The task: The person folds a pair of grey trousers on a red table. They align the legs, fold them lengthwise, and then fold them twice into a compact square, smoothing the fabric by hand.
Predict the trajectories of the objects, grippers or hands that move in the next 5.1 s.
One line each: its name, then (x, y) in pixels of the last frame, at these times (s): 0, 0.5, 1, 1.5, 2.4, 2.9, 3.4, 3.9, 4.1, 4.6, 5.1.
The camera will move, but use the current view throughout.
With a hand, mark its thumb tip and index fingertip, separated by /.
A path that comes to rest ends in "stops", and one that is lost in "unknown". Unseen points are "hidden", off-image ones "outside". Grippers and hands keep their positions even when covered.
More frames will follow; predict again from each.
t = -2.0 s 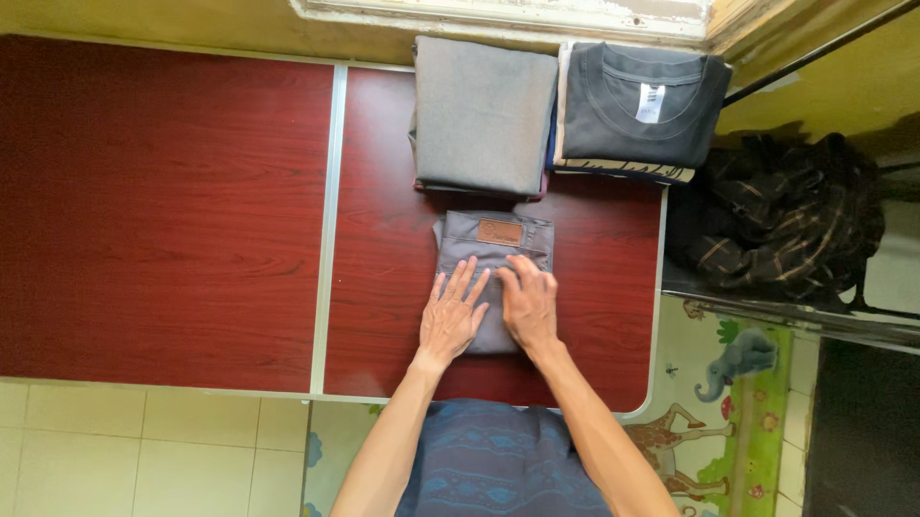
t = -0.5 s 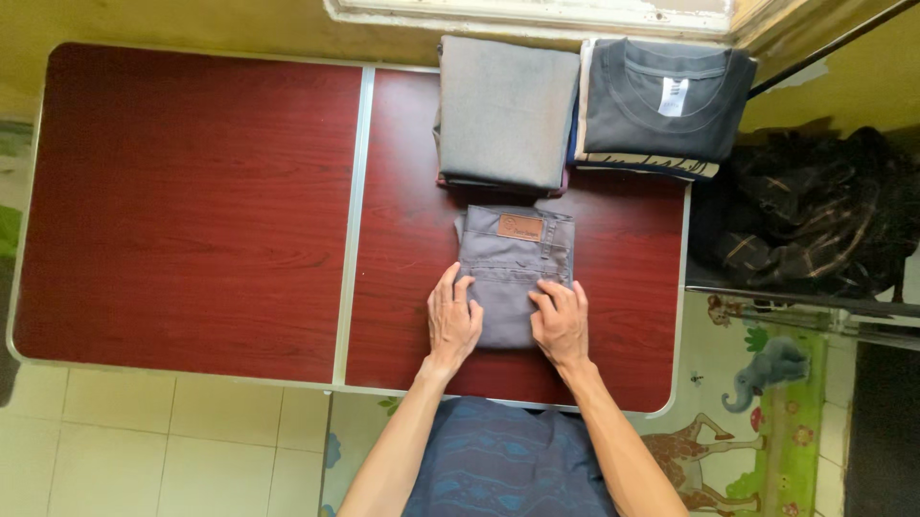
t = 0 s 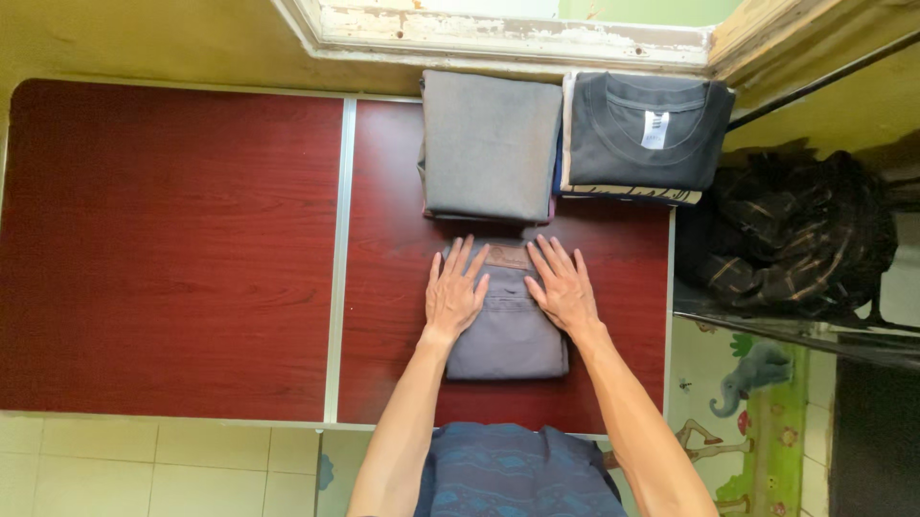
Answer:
folded grey trousers with brown leather patch: (505, 309) (505, 309) (493, 335) (481, 327) (469, 325) (459, 312) (459, 312) (447, 356) (451, 302) (461, 316) (464, 311)
left hand: (487, 277)/(486, 244) (484, 282)/(482, 250) (444, 334)/(421, 307) (441, 342)/(414, 324) (413, 361)/(406, 298) (458, 300)/(458, 264) (455, 292)/(452, 254) (435, 318)/(423, 291) (419, 297)/(410, 277) (405, 369)/(429, 358) (445, 327)/(443, 288)
right hand: (527, 279)/(530, 244) (527, 276)/(534, 245) (535, 316)/(557, 300) (519, 342)/(550, 343) (542, 309)/(559, 294) (461, 299)/(471, 263) (499, 299)/(507, 274) (488, 319)/(495, 302) (504, 303)/(501, 282) (505, 375)/(489, 363) (449, 336)/(449, 303)

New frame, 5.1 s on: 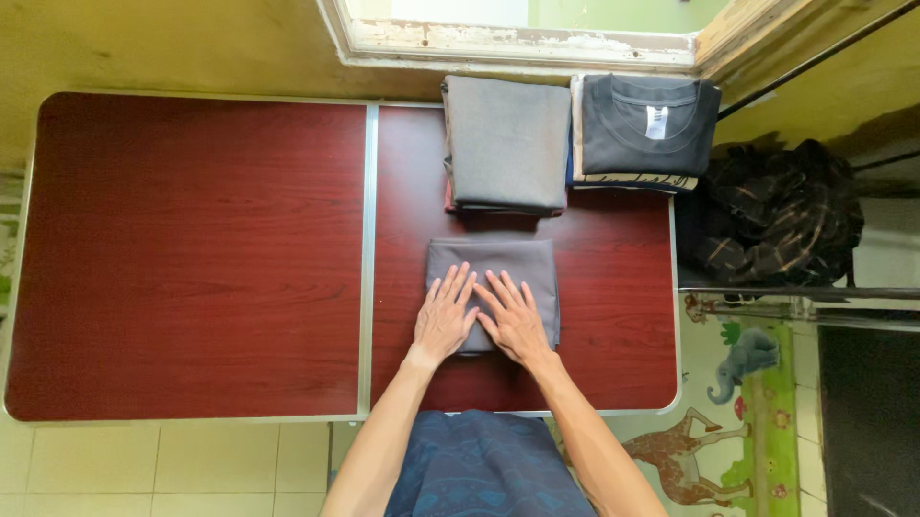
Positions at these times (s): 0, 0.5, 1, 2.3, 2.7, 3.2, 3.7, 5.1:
folded grey trousers with brown leather patch: (492, 294) (492, 294) (492, 294) (509, 318) (522, 171) (506, 144) stops
left hand: (478, 310)/(474, 272) (481, 290)/(481, 262) (466, 267)/(466, 236) (478, 304)/(456, 302) (475, 165)/(456, 167) (487, 154)/(474, 113) (483, 164)/(465, 126) (436, 294)/(441, 277)
right hand: (482, 318)/(480, 287) (514, 291)/(516, 267) (516, 266)/(538, 232) (546, 302)/(555, 297) (568, 144)/(598, 122) (518, 161)/(529, 124) (519, 164)/(532, 129) (563, 277)/(571, 254)

